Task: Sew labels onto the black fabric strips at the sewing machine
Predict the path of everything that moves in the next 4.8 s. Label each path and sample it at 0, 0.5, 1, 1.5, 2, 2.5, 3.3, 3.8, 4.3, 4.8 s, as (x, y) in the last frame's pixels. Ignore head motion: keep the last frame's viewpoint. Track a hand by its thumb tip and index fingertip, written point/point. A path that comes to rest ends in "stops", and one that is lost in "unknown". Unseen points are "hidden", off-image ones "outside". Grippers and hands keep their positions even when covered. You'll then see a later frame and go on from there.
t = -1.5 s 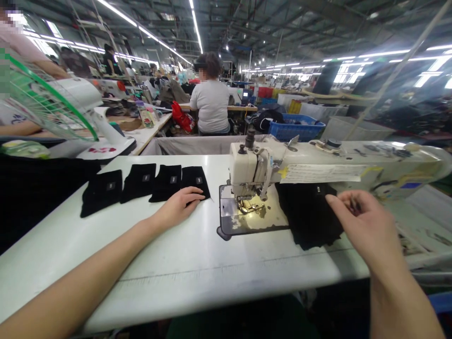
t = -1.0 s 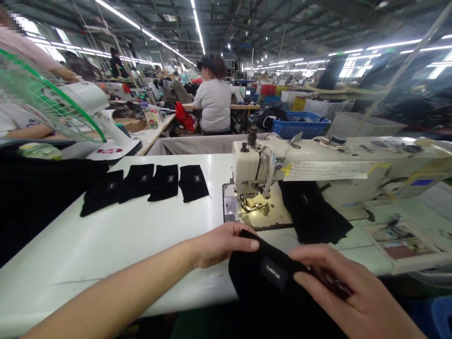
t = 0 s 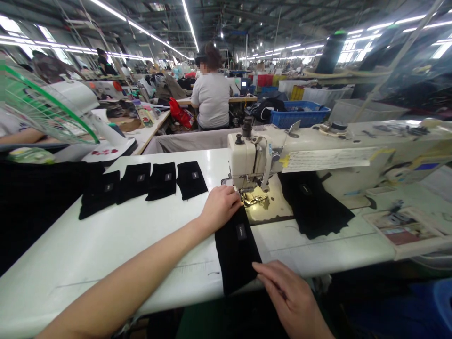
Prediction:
black fabric strip with label: (237, 247) (234, 244) (234, 244) (234, 237) (233, 227) (232, 220) (230, 204) (228, 194) (224, 184) (222, 179)
small thread snips: (277, 289) (269, 295) (268, 293) (266, 292) (267, 293) (263, 278) hidden hidden hidden (257, 237)
left hand: (240, 202)/(237, 206) (240, 204)/(240, 207) (239, 205)/(242, 206) (235, 205)/(241, 202) (244, 278)/(256, 266) (247, 267)/(253, 258) (243, 242)/(247, 236) (240, 227)/(244, 223) (238, 213)/(243, 210) (238, 205)/(242, 203)
right hand: (267, 281)/(252, 270) (265, 275)/(253, 270) (267, 276)/(252, 271) (273, 278)/(252, 267) (268, 277)/(251, 268) (268, 272)/(250, 261) (259, 243)/(248, 237) (253, 226)/(246, 223) (254, 223)/(247, 219) (262, 233)/(251, 225)

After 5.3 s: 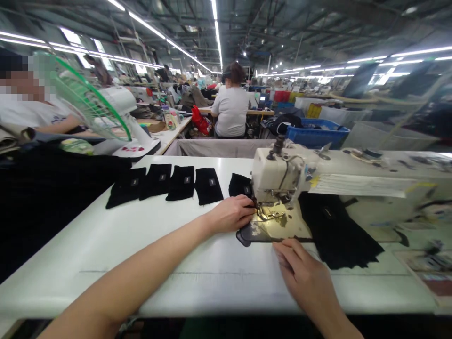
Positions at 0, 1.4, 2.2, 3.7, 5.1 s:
black fabric strip with label: (241, 187) (220, 265) (220, 286) (199, 281) (213, 242)
small thread snips: hidden (281, 268) hidden (241, 233) (362, 283)
left hand: (254, 217)/(257, 216) (235, 327)/(236, 310) (245, 235)/(245, 235) (221, 235)/(223, 229) outside
right hand: (286, 255)/(274, 246) (269, 256)/(265, 252) (251, 234)/(250, 235) (230, 228)/(231, 226) (343, 261)/(333, 260)

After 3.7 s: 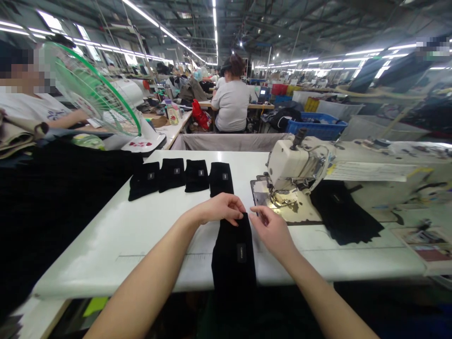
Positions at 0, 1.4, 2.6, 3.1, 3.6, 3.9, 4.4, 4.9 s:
black fabric strip with label: (234, 256) (275, 224) stops
small thread snips: (261, 218) (371, 251) (324, 251) (328, 280) (335, 326) (355, 308) (416, 267) outside
left hand: (244, 219)/(244, 214) (338, 324)/(346, 323) unknown
right hand: (252, 213)/(250, 212) (356, 234)/(345, 235) (320, 235)/(319, 250) (321, 234)/(319, 248) (317, 313)/(296, 284) (345, 261)/(317, 280) (414, 241)/(370, 225) outside/(449, 142)

